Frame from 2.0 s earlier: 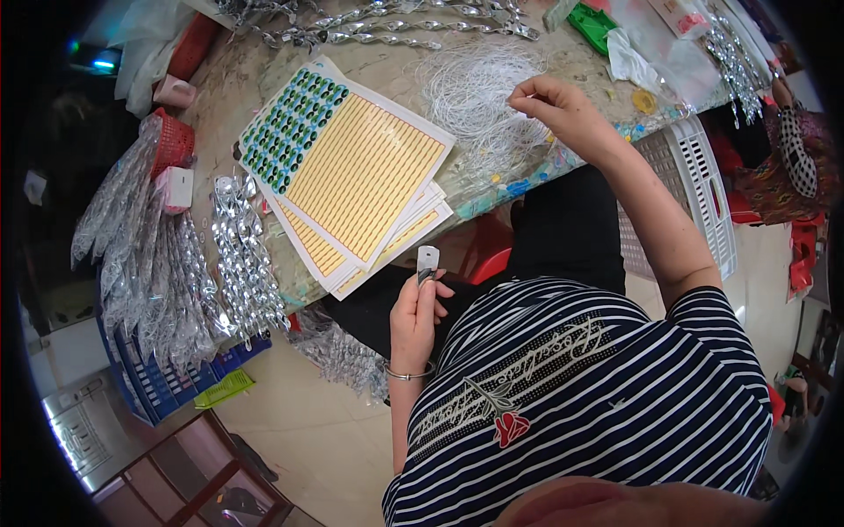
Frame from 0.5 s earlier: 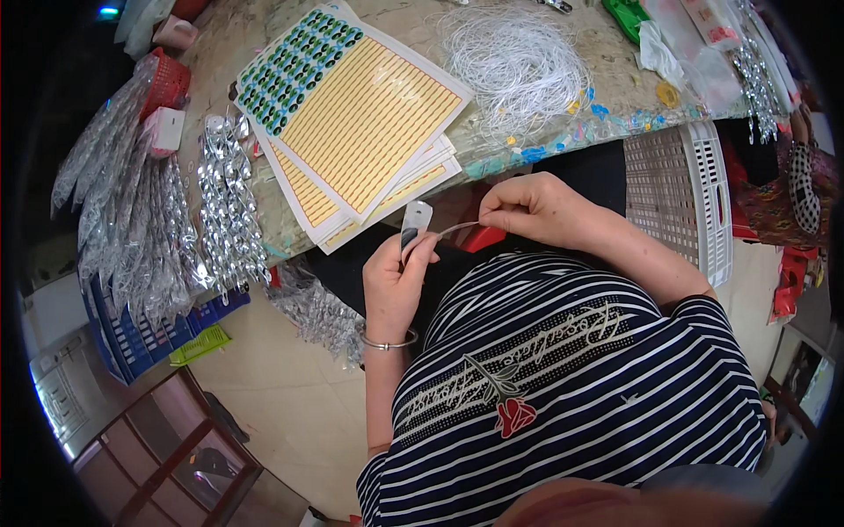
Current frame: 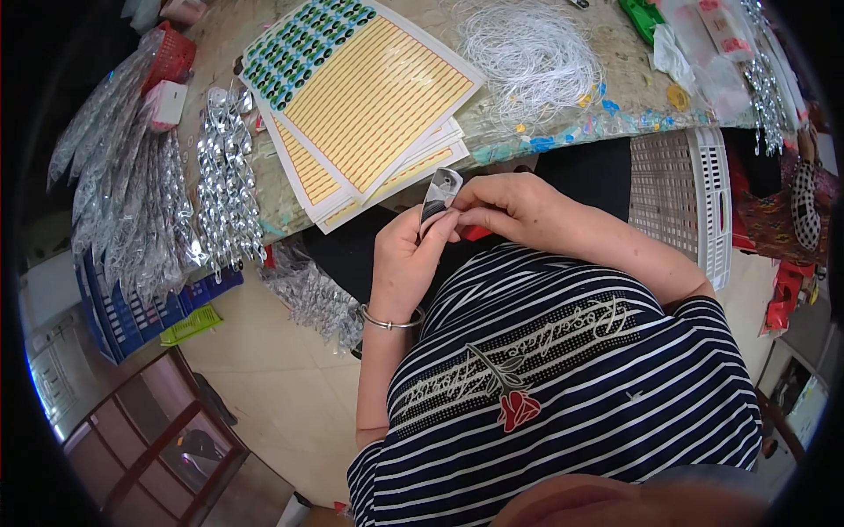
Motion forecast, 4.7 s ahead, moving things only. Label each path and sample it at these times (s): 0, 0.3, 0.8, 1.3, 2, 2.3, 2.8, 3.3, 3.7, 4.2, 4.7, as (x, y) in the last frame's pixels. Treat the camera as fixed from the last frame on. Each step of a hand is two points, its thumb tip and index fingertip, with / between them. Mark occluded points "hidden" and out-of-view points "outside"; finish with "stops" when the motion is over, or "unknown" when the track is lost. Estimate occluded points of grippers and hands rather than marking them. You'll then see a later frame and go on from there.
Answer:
shiny silver twisted strip: (438, 198) (419, 191) (437, 186) (431, 187) (433, 191) (439, 194) (455, 200) (462, 209) (468, 219) (448, 242) (430, 262)
short white string: (452, 211) (457, 190) (457, 173) (449, 199) (456, 182) (454, 182) (467, 193) (469, 193) (467, 197) stops
left hand: (450, 217)/(451, 216) (431, 208)/(436, 205) (438, 210)/(442, 188) (439, 212)/(432, 178) (436, 214)/(435, 185) (448, 221)/(440, 186) (462, 235)/(452, 186) (462, 246)/(459, 200) (461, 216)/(465, 197) (409, 233)/(416, 226) (435, 226)/(445, 218)
right hand: (467, 222)/(463, 209) (487, 191)/(482, 187) (484, 180)/(475, 179) (482, 201)/(474, 199) (483, 186)/(476, 183) (478, 188)/(474, 186) (477, 189)/(475, 180) (471, 176)/(464, 183) (460, 187)/(452, 196) (525, 166)/(524, 162) (510, 172)/(513, 171)

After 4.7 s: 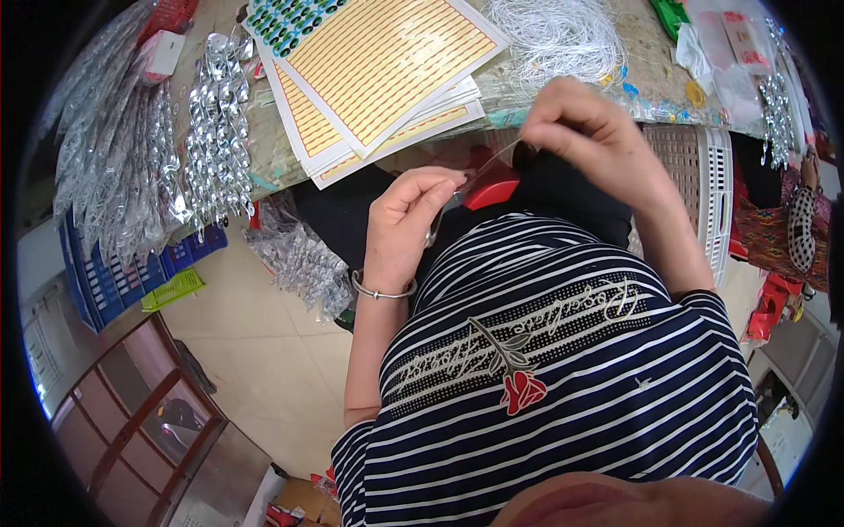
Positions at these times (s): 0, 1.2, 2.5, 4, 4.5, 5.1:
short white string: (488, 162) (465, 153) (468, 162) (480, 168) (494, 154) (453, 156)
left hand: (445, 185)/(456, 178) (455, 171)/(467, 167) (465, 183)/(471, 177) (470, 175)/(474, 169) (463, 177)/(464, 166) (456, 169)/(464, 166)
right hand: (537, 134)/(538, 134) (487, 146)/(476, 146) (482, 153)/(470, 149) (492, 162)/(482, 158) (523, 135)/(519, 149) (488, 186)/(476, 173)

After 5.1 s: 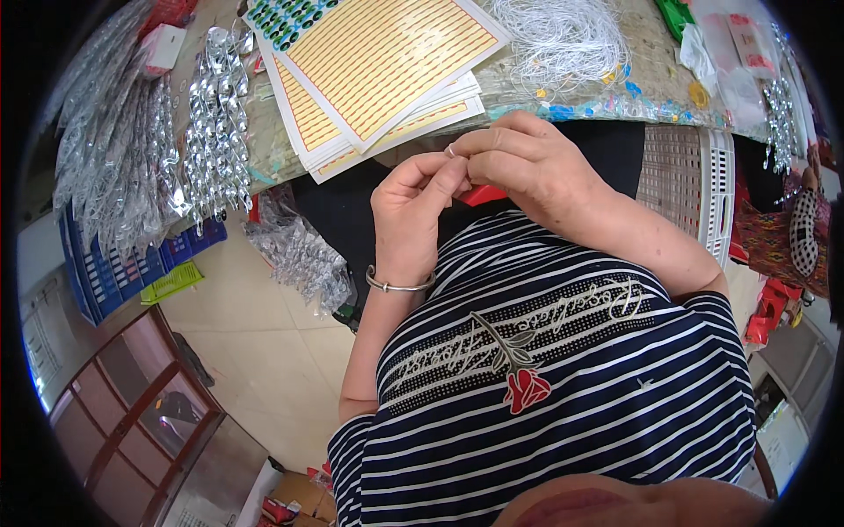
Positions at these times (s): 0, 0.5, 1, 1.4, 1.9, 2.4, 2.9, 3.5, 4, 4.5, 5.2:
short white string: (451, 152) (453, 152) (468, 161) (460, 158) (461, 158) (465, 161) (459, 159) (469, 162) (472, 166) (470, 168) (477, 167)
left hand: (454, 165)/(462, 162) (456, 167)/(465, 162) (466, 175)/(473, 173) (460, 172)/(468, 171) (463, 173)/(466, 169) (466, 176)/(465, 168) (457, 173)/(464, 169) (462, 177)/(466, 171) stops
right hand: (485, 182)/(474, 170) (488, 184)/(473, 171) (484, 158)/(494, 157) (474, 149)/(466, 147) (485, 165)/(481, 157) (481, 168)/(482, 160) (475, 159)/(474, 160) (472, 168)/(461, 160) (480, 157)/(470, 161) (480, 162)/(467, 159) (476, 176)/(466, 167)

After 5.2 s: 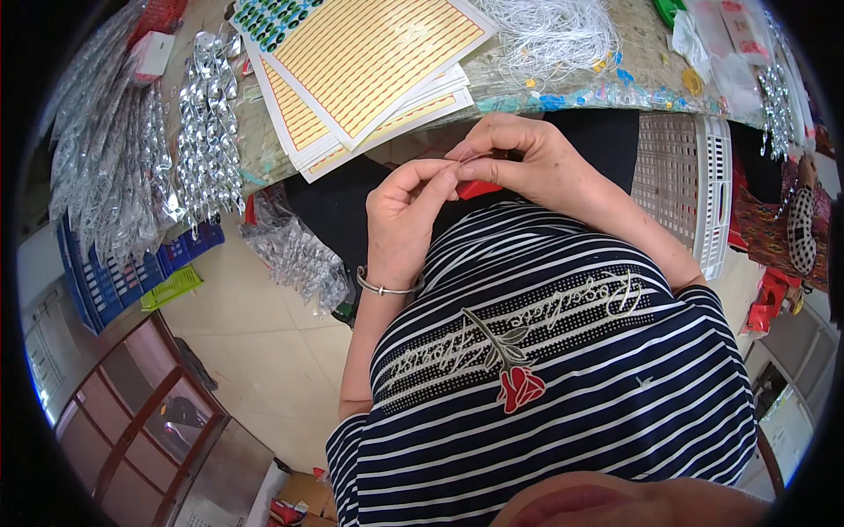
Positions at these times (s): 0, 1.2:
right hand: (466, 169)/(455, 160) (477, 146)/(469, 151)

